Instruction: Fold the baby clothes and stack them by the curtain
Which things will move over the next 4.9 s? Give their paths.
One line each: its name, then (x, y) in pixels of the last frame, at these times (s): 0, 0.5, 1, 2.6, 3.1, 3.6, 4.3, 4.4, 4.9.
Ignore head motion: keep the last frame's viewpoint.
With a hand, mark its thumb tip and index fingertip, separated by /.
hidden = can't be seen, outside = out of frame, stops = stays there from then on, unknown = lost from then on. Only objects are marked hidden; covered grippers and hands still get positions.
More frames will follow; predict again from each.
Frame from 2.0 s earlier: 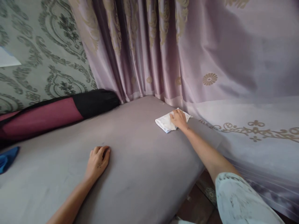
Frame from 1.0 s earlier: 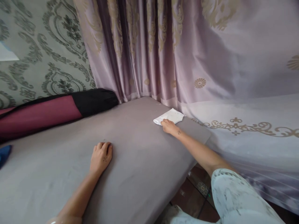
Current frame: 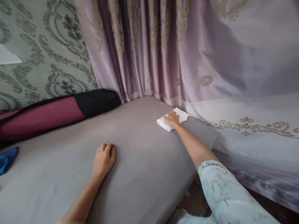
pink heart-print long-sleeve baby shirt: outside outside outside outside outside (86, 127) (95, 124) (100, 125) (117, 141)
left hand: (114, 148)/(115, 146) (115, 147)/(116, 146) (106, 145)/(105, 142) outside outside (58, 107)/(59, 98) outside outside (52, 143)/(62, 141)
right hand: (164, 115)/(168, 112) (161, 116)/(164, 114) (117, 133)/(121, 130) (108, 144)/(112, 137) (108, 145)/(111, 138) (93, 134)/(98, 136) (92, 103)/(89, 103) (87, 99)/(85, 100) (110, 125)/(124, 126)

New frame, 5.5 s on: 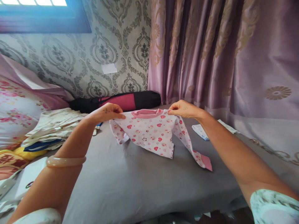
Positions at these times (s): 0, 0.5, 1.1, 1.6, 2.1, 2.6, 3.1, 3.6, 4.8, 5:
pink heart-print long-sleeve baby shirt: (150, 131) (140, 108) (145, 107) (145, 110) (145, 135) (148, 160) (147, 155) (144, 147) (146, 143) (145, 143)
left hand: (126, 117)/(122, 117) (121, 90)/(119, 93) (120, 91)/(120, 91) (119, 91)/(121, 91) (108, 96)/(109, 99) (128, 129)/(129, 131) (128, 126)/(129, 128) (129, 122)/(130, 123) (158, 123)/(160, 124) (159, 124)/(162, 123)
right hand: (167, 114)/(170, 115) (162, 85)/(163, 88) (162, 85)/(162, 88) (164, 86)/(166, 90) (169, 95)/(171, 98) (159, 123)/(161, 126) (156, 123)/(158, 123) (155, 118)/(156, 119) (179, 147)/(176, 144) (182, 138)/(182, 140)

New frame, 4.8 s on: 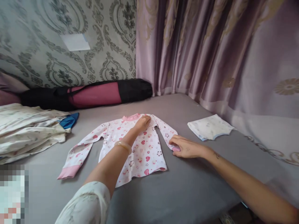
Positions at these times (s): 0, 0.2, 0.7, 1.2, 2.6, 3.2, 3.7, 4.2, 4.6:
left hand: (149, 120)/(152, 121) (151, 121)/(153, 119) (155, 123)/(154, 117) (159, 126)/(155, 118) (78, 147)/(72, 144) (50, 153)/(60, 148) (61, 149)/(53, 153) (44, 131)/(45, 130) (56, 133)/(46, 130)
right hand: (175, 153)/(170, 149) (178, 141)/(178, 143) (187, 112)/(186, 112) (180, 112)/(179, 110) (129, 124)/(130, 121) (123, 125)/(123, 121) (109, 126)/(107, 125) (100, 130)/(105, 122) (99, 129)/(105, 122)

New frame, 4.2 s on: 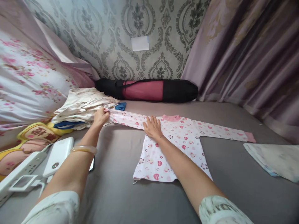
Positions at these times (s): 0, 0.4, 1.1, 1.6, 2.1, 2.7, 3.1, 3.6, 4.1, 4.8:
pink heart-print long-sleeve baby shirt: (171, 147) (169, 148) (170, 149) (170, 149) (175, 151) (176, 152) (174, 152) (171, 148) stops
left hand: (108, 112)/(108, 112) (114, 116)/(108, 111) (164, 121)/(163, 116) (155, 128)/(152, 121) (146, 161)/(141, 160) (147, 162)/(144, 155) (144, 169)/(142, 162) (146, 141)/(144, 143) (144, 137)/(144, 140) (166, 143)/(163, 135)
right hand: (144, 123)/(147, 117) (143, 122)/(147, 116) (174, 124)/(176, 118) (194, 125)/(190, 122) (203, 169)/(211, 177) (208, 172)/(201, 158) (211, 177)/(202, 170) (205, 146)/(203, 150) (201, 145)/(201, 144) (181, 143)/(182, 135)

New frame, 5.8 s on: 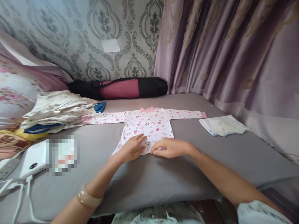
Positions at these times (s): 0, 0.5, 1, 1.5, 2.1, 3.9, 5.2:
left hand: (143, 147)/(146, 137) (152, 147)/(149, 136) (151, 147)/(149, 136) (140, 141)/(140, 135) (146, 144)/(141, 135) (165, 108)/(165, 109) (168, 118)/(167, 108)
right hand: (154, 148)/(154, 152) (149, 112)/(152, 108) (148, 112)/(152, 107) (146, 143)/(144, 134) (189, 108)/(189, 107) (206, 102)/(205, 103) (169, 92)/(171, 93)

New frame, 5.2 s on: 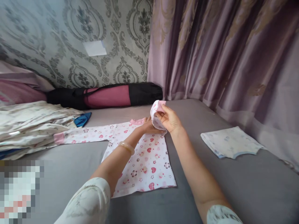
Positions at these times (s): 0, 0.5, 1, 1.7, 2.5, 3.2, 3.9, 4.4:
right hand: (161, 104)/(163, 105) (129, 133)/(129, 125) (163, 114)/(161, 112) (150, 128)/(154, 120) (147, 125)/(152, 119) (140, 125)/(144, 119) (125, 129)/(127, 124) (115, 133)/(118, 125)

